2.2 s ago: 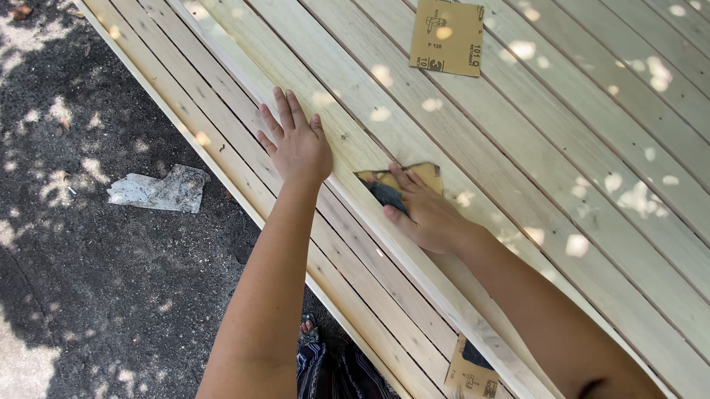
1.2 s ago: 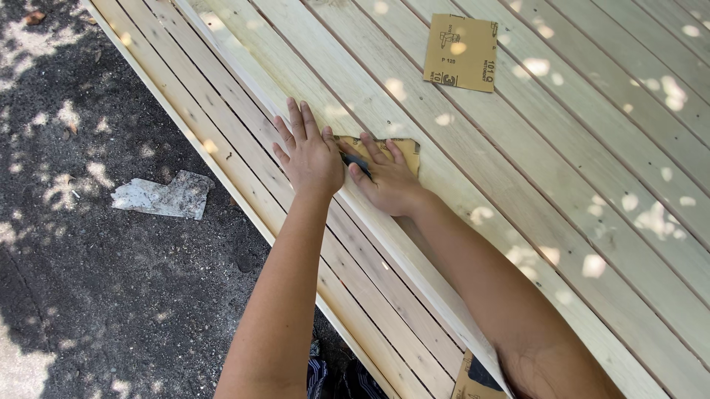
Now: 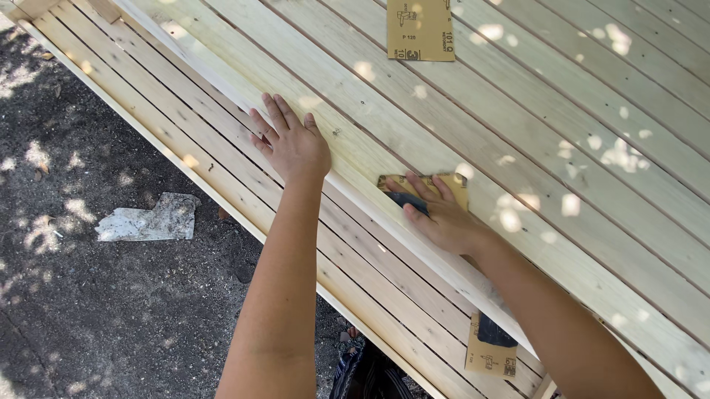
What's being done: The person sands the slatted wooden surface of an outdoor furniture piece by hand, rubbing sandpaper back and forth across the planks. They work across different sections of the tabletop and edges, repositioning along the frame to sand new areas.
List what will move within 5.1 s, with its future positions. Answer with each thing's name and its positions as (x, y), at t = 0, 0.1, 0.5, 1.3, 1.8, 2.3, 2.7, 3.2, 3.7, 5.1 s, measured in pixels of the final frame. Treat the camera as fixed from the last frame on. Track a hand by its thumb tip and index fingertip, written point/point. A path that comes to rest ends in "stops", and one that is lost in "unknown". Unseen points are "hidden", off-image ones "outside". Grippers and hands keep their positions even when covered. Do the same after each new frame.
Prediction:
folded tan and black sandpaper: (426, 194) (390, 163) (519, 267) (472, 220) (488, 228) (430, 180) (432, 181) (489, 230) (380, 143) (396, 137)
left hand: (307, 110)/(272, 91) (313, 115)/(275, 96) (363, 162)/(328, 142) (363, 163)/(326, 147) (360, 162)/(325, 147) (359, 163)/(323, 148) (361, 162)/(326, 145) (354, 158)/(321, 141) (351, 158)/(318, 139) (358, 151)/(319, 139)
right hand: (398, 203)/(380, 181) (358, 172)/(344, 148) (496, 287)/(470, 253) (451, 254)/(422, 230) (459, 263)/(428, 237) (399, 213)/(369, 183) (401, 215)/(369, 188) (466, 266)/(434, 241) (349, 180)/(320, 150) (358, 166)/(338, 132)

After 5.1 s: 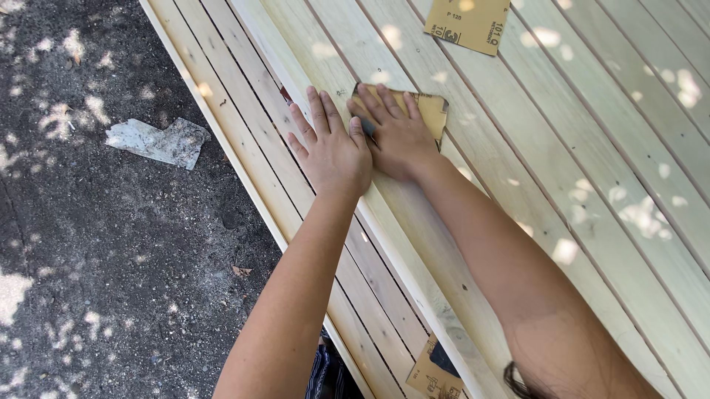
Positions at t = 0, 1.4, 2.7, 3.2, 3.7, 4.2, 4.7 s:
folded tan and black sandpaper: (399, 115) (394, 133) (465, 255) (428, 188) (422, 180) (465, 245) (429, 193)
left hand: (355, 119)/(320, 94) (344, 102)/(310, 77) (364, 136)/(330, 109) (371, 144)/(338, 116) (372, 145)/(338, 117) (365, 135)/(329, 102) (364, 112)/(340, 75)
right hand: (349, 134)/(339, 91) (350, 159)/(332, 122) (425, 276)/(403, 237) (377, 210)/(363, 168) (375, 195)/(358, 155) (421, 260)/(408, 222) (382, 200)/(370, 164)

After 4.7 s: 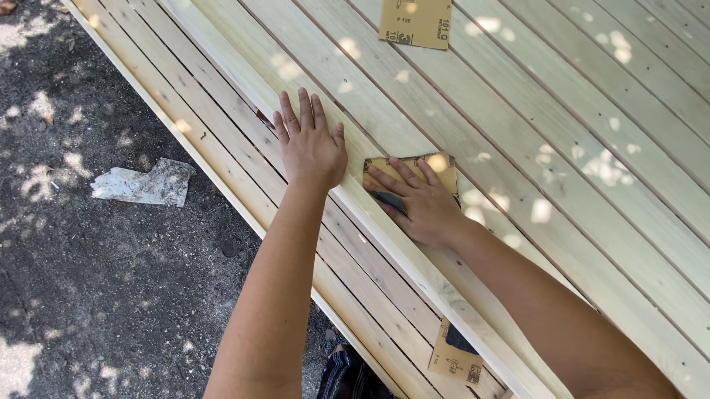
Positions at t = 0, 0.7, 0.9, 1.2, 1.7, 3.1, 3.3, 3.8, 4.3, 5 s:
folded tan and black sandpaper: (410, 183) (377, 111) (381, 113) (370, 127) (361, 134) (335, 137) (347, 118) (358, 124) (360, 158) (388, 144)
left hand: (338, 121)/(311, 92) (322, 77)/(299, 51) (321, 77)/(302, 52) (326, 88)/(323, 55) (325, 95)/(341, 64) (323, 92)/(346, 62) (323, 94)/(345, 67) (323, 93)/(345, 66) (322, 97)/(345, 74) (339, 109)/(363, 83)
right hand: (369, 197)/(353, 167) (336, 123)/(332, 88) (336, 122)/(332, 92) (324, 113)/(327, 85) (321, 121)/(334, 103) (306, 101)/(332, 93) (315, 97)/(341, 86) (325, 111)/(349, 100) (333, 126)/(351, 117) (354, 134)/(375, 122)

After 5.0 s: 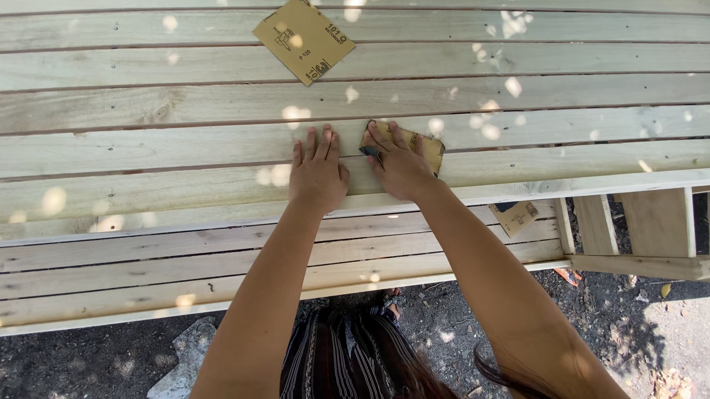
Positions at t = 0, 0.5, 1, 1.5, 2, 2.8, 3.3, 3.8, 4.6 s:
folded tan and black sandpaper: (402, 149) (426, 170) (413, 124) (345, 149) (348, 148) (331, 162) (334, 158) (338, 147) (345, 175)
left hand: (341, 162)/(332, 128) (353, 164)/(349, 130) (414, 137)/(402, 96) (374, 168)/(379, 135) (389, 153)/(381, 120) (368, 164)/(367, 136) (376, 153)/(363, 120) (377, 145)/(368, 113) (383, 176)/(380, 149)
right hand: (375, 167)/(370, 143) (397, 173)/(391, 151) (434, 104)/(409, 106) (424, 173)/(420, 156) (417, 176)/(420, 158) (415, 174)/(421, 156) (418, 175)/(423, 156) (415, 176)/(422, 157) (431, 161)/(443, 149)

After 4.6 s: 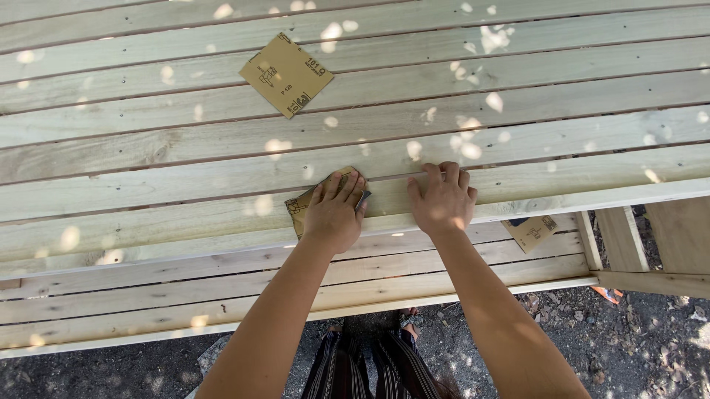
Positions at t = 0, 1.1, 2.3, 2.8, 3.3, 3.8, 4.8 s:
folded tan and black sandpaper: (327, 201) (350, 206) (377, 208) (386, 196) (371, 173) (381, 190) (404, 183)
left hand: (365, 200)/(363, 174) (392, 196)/(387, 171) (418, 200)/(410, 177) (425, 192)/(416, 167) (406, 173)/(393, 146) (421, 187)/(419, 163) (443, 189)/(442, 166)
right hand: (412, 184)/(426, 169) (450, 181)/(468, 146) (474, 179)/(486, 146) stops

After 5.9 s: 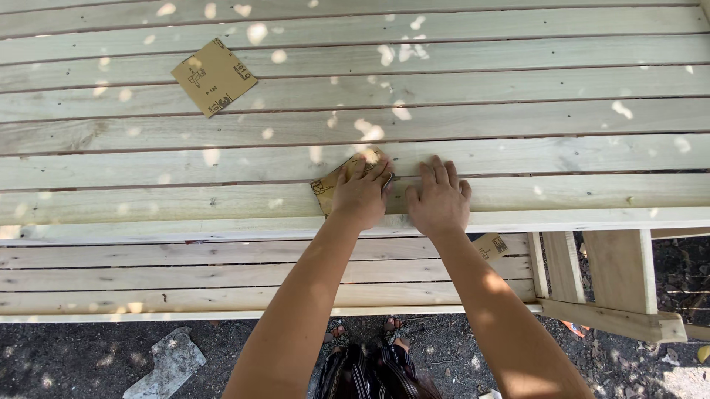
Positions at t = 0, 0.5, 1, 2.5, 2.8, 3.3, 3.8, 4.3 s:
folded tan and black sandpaper: (351, 181) (362, 194) (364, 187) (361, 178) (342, 156) (369, 158) (374, 154) (376, 152)
left hand: (389, 189)/(390, 168) (400, 193)/(402, 170) (401, 193)/(403, 166) (390, 189)/(393, 168) (381, 165)/(383, 136) (408, 162)/(408, 138) (414, 156)/(416, 131) (417, 158)/(417, 129)
right hand: (413, 189)/(425, 165) (410, 191)/(420, 168) (419, 174)/(428, 158) (441, 184)/(451, 162) (436, 186)/(449, 164) stops

